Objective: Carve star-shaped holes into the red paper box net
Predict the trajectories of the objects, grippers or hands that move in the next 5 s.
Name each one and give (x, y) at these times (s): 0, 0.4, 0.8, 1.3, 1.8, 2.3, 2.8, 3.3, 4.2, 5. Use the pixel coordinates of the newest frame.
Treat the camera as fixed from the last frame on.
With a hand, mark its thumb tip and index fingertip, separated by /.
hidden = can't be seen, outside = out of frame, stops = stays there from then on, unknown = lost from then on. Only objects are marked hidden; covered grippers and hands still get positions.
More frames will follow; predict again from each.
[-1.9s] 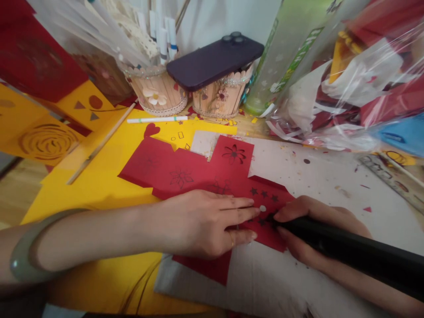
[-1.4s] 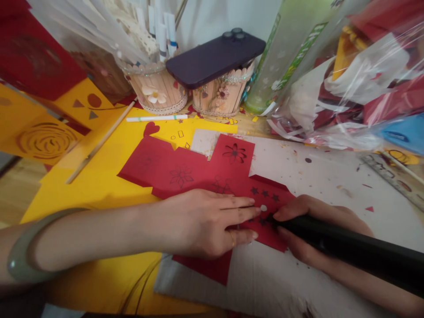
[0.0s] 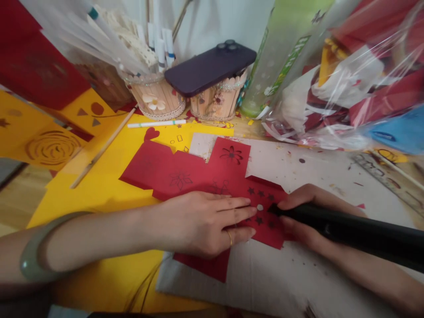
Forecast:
red paper box net: (215, 185) (217, 192) (218, 201) (234, 219) hidden hidden hidden hidden hidden hidden
left hand: (244, 236)/(252, 232) (245, 252)/(250, 211) (250, 306)/(254, 225) unknown
right hand: (277, 213)/(280, 213) (372, 154)/(378, 147) (405, 158)/(372, 135) (342, 214)/(332, 225) unknown

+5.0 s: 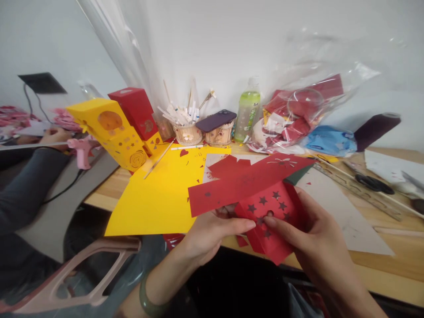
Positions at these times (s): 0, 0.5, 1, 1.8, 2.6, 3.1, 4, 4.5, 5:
red paper box net: (246, 182) (249, 180) (247, 180) (216, 200) (215, 205) (214, 198) (215, 185) stops
dark green craft knife: (296, 177) (296, 177) (296, 177) (296, 177) (296, 177) (296, 177) (295, 175) (296, 171) (279, 168)
left hand: (258, 224)/(255, 208) (262, 227)/(257, 205) (261, 226)/(255, 204) (244, 212)/(252, 215) (249, 215)/(253, 211) unknown
right hand: (261, 212)/(268, 183) (261, 209)/(272, 186) (259, 209)/(269, 185) (255, 216)/(252, 205) (255, 216)/(251, 209) (255, 212)/(250, 200) (306, 168)/(295, 169) (282, 174)/(282, 172) (260, 173)/(264, 173)

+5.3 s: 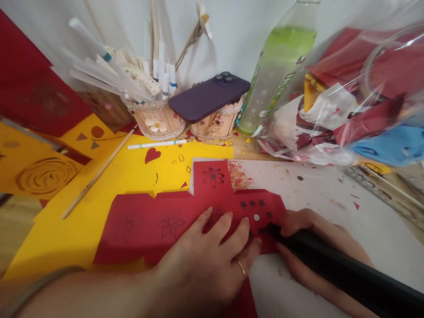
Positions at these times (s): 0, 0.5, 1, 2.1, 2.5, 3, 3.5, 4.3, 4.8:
red paper box net: (209, 221) (208, 221) (209, 221) (211, 215) (220, 204) (223, 200) stops
dark green craft knife: (344, 269) (322, 273) (321, 278) (334, 267) (336, 267) (333, 273) (331, 274) (332, 277) (324, 289)
left hand: (248, 263)/(259, 239) (246, 261)/(259, 238) (247, 263)/(258, 237) (244, 263)/(257, 241) (232, 257)/(254, 249) (229, 254)/(253, 251) (230, 253)/(253, 250) (227, 255)/(254, 250) (226, 256)/(253, 250)
right hand: (283, 238)/(283, 238) (281, 244)/(282, 251) (282, 248)/(283, 259) (285, 240)/(287, 245) (291, 246)/(288, 246) (281, 248)/(281, 256) (280, 246)/(280, 259) (283, 248)/(284, 260) (288, 257)/(283, 271)

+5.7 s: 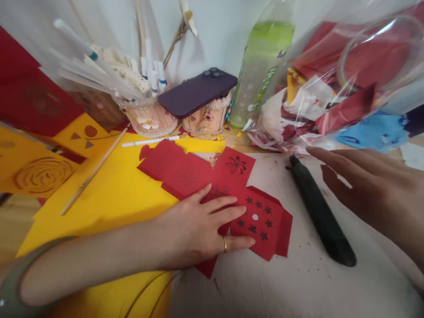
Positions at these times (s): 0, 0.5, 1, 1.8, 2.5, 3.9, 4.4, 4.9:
red paper box net: (217, 189) (218, 189) (216, 190) (218, 188) (217, 190) (217, 190) (217, 190) (238, 190)
left hand: (222, 241)/(250, 241) (227, 244)/(246, 241) (224, 241)/(247, 241) (225, 241)/(246, 234) (221, 246)/(248, 234) (222, 247)/(247, 235) (220, 234)/(241, 227) (235, 268)/(236, 272)
right hand: (319, 183)/(300, 159) (272, 242)/(256, 240) (260, 231)/(253, 233) (270, 227)/(256, 237) (273, 226)/(256, 238) (258, 220)/(259, 225) (268, 198)/(268, 192) (299, 194)/(302, 205)

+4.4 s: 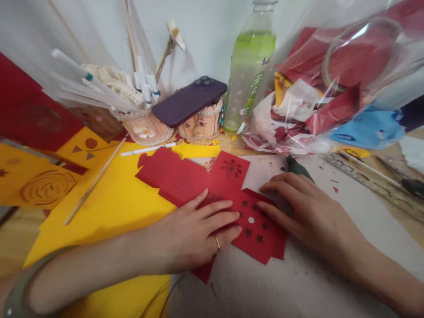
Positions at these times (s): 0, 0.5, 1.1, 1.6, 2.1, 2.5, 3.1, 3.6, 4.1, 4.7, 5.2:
red paper box net: (213, 194) (230, 194) hidden hidden hidden hidden hidden hidden hidden hidden hidden
left hand: (217, 238)/(238, 231) (223, 272)/(227, 277) unknown
right hand: (263, 201)/(263, 194) (288, 196)/(293, 207) unknown

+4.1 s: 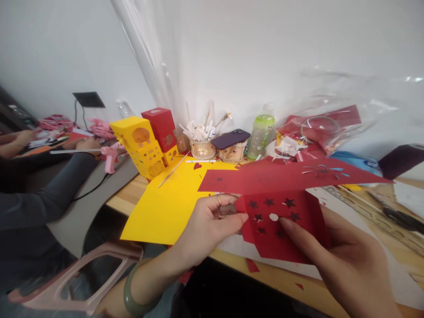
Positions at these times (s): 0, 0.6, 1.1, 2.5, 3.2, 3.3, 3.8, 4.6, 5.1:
red paper box net: (270, 179) (269, 180) (267, 180) hidden (253, 240) (253, 245) (253, 247) (253, 247) (250, 243)
left hand: (255, 215)/(256, 210) (254, 214)/(247, 206) (255, 215)/(244, 204) unknown

